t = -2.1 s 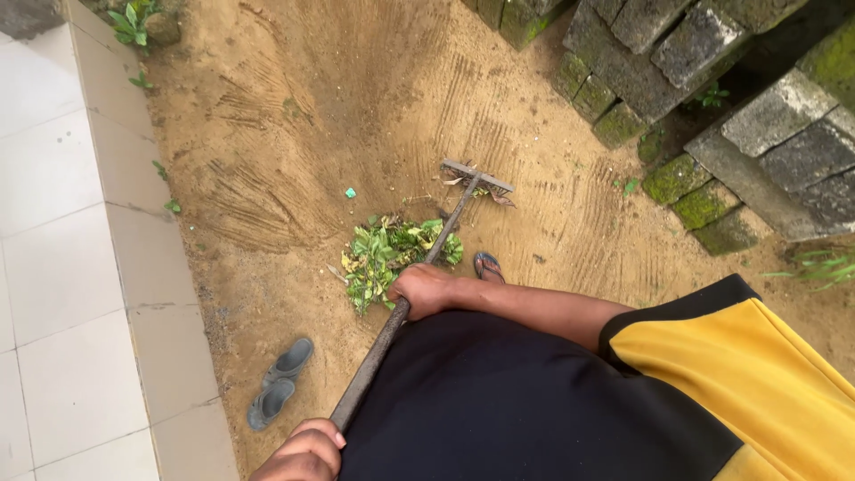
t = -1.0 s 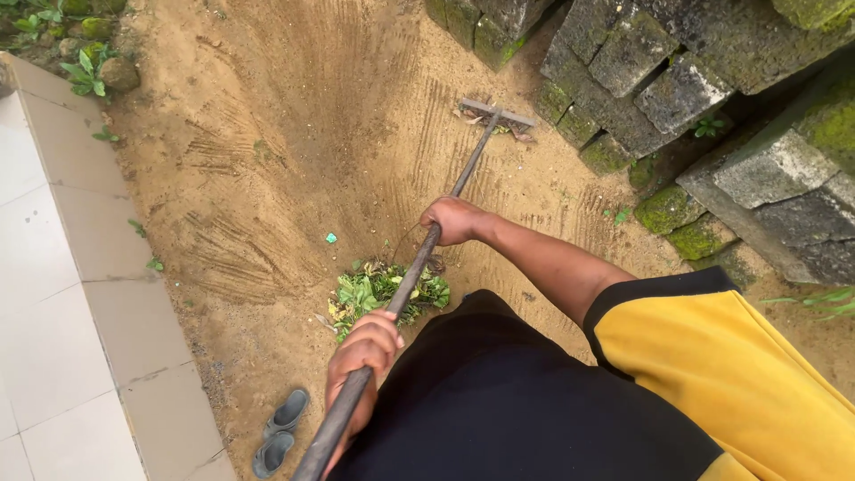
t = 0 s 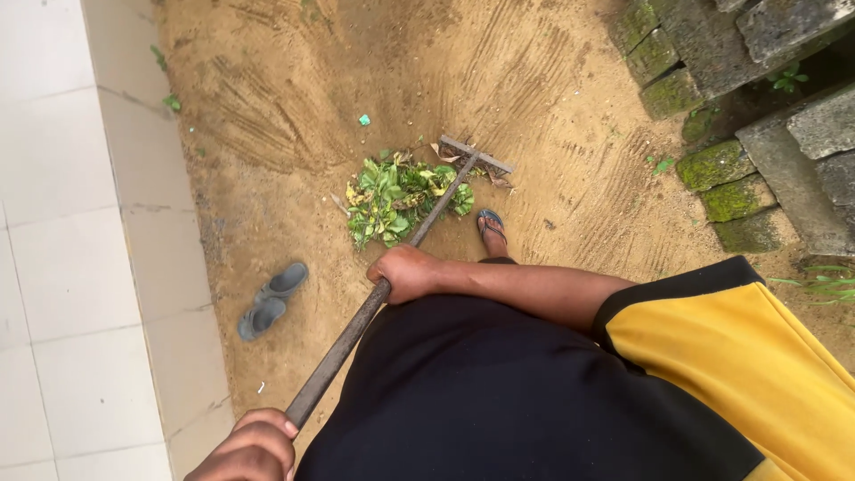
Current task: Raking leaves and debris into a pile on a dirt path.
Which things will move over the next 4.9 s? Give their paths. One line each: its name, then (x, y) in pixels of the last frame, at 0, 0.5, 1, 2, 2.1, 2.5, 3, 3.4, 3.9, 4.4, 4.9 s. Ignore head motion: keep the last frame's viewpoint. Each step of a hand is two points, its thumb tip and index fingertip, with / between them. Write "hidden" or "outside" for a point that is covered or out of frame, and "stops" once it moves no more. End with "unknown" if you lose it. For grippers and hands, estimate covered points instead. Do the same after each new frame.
long-handled rake: (412, 246) (369, 331) (346, 279) (367, 315) (359, 308) (296, 309) (303, 331) (342, 342) (351, 426) (404, 334) (417, 335)
pile of green leaves: (398, 198) (398, 198) (398, 198) (390, 252) (386, 252) (353, 245) (353, 245) (367, 276) (388, 331) stops
small teal plastic scrap: (363, 120) (363, 120) (363, 120) (363, 120) (363, 120) hidden hidden hidden (345, 292) (409, 218) (426, 216)
left hand: (289, 468)/outside outside outside/(317, 464) outside outside outside outside outside outside outside outside
right hand: (394, 289)/(396, 289) (383, 312)/(390, 318) (365, 271)/(373, 271) (381, 365)/(383, 362) (377, 355)/(377, 354) (336, 295)/(339, 292) (343, 320)/(345, 315) (367, 390)/(366, 386) (377, 404)/(373, 403) (425, 296)/(427, 300) (437, 297)/(435, 305)

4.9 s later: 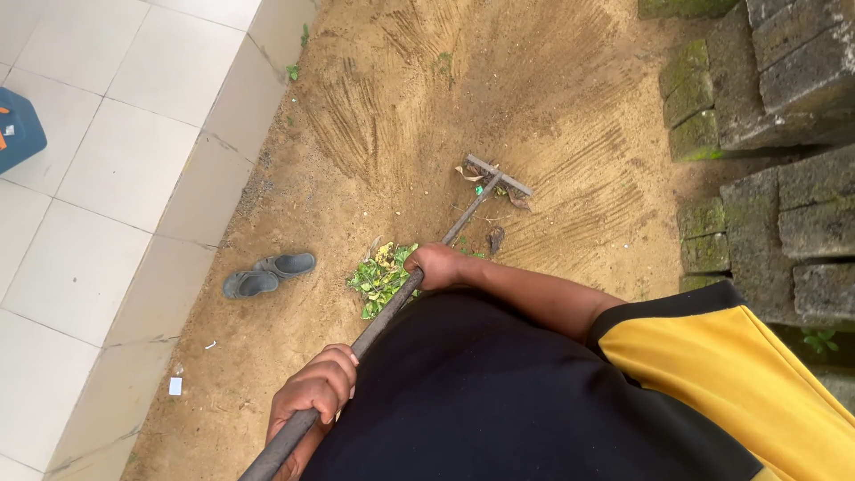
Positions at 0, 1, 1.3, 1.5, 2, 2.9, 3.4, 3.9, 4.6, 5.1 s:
long-handled rake: (414, 278) (388, 338) (383, 356) (419, 335) (430, 323) (403, 341) (380, 310) (377, 287) (346, 344) (318, 388)
pile of green leaves: (387, 274) (416, 296) (413, 288) (413, 288) (413, 288) (426, 267) (421, 259) (421, 259) (397, 283) (392, 290)
small teal plastic scrap: (478, 190) (435, 263) (424, 282) (417, 294) stops
left hand: (288, 465)/(325, 427) outside outside outside (326, 466)/(317, 480) outside (250, 459)/outside (272, 402)/(281, 415) outside outside
right hand: (432, 274)/(428, 278) (361, 365)/(363, 367) (403, 331)/(400, 341) (427, 313)/(432, 320) (433, 312)/(435, 322) (372, 374)/(376, 374) (389, 308)/(395, 315) (395, 296)/(398, 297) (338, 388)/(344, 387) (343, 385)/(342, 385)

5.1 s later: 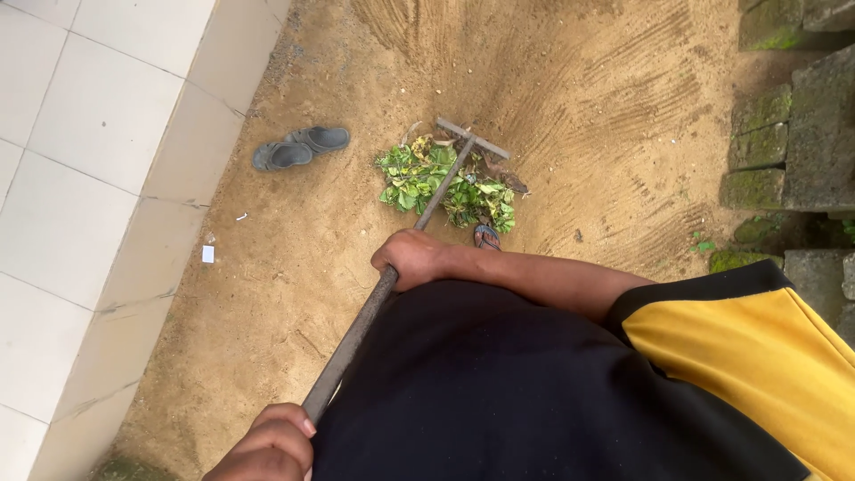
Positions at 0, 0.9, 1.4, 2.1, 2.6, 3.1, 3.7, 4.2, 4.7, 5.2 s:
long-handled rake: (390, 275) (373, 252) (396, 249) (409, 223) (419, 215) (389, 255) (452, 255) (535, 249) (634, 196) (598, 159)
pile of green leaves: (441, 183) (433, 172) (445, 189) (460, 195) (460, 195) (460, 195) (474, 220) (497, 179) stops
left hand: (302, 462)/outside (331, 440)/(327, 453) unknown
right hand: (401, 277)/(401, 276) (385, 250)/(391, 248) (389, 291)/(394, 289) (410, 223)/(413, 227) (417, 217)/(423, 221) (390, 252)/(395, 256) (396, 291)/(405, 283) (507, 239)/(506, 236) (576, 189)/(580, 195) (549, 168)/(552, 171)

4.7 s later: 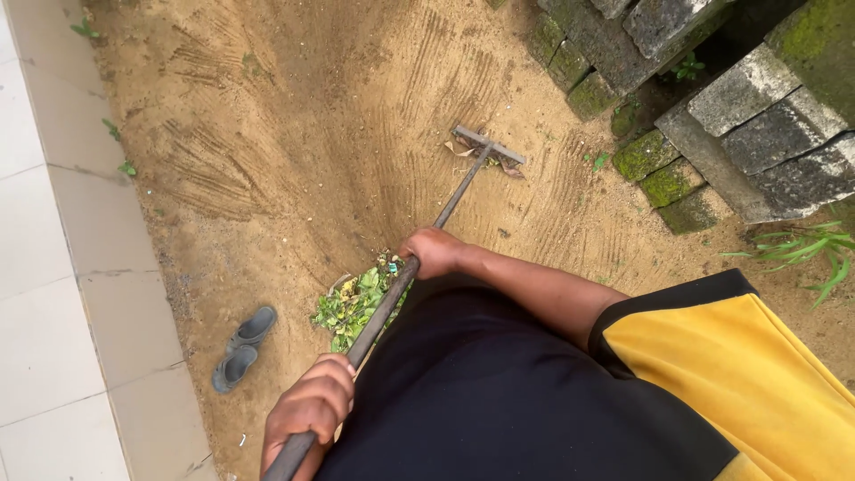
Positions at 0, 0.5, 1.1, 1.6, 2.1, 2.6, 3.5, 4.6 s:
long-handled rake: (409, 270) (372, 260) (370, 283) (388, 262) (430, 187) (454, 134) (377, 233) (350, 369)
pile of green leaves: (361, 297) (361, 297) (367, 263) (384, 255) stops
left hand: (314, 425)/(325, 447) (227, 411)/(259, 431) outside (248, 462)/outside (353, 306)/(341, 331) (368, 207)/(381, 227) (258, 371)/(240, 390) outside
right hand: (420, 262)/(422, 267) (391, 263)/(389, 267) (348, 327)/(349, 326) (370, 302)/(365, 303) (445, 181)/(442, 188) (451, 155)/(456, 154) (387, 238)/(387, 240) (363, 345)/(364, 348)

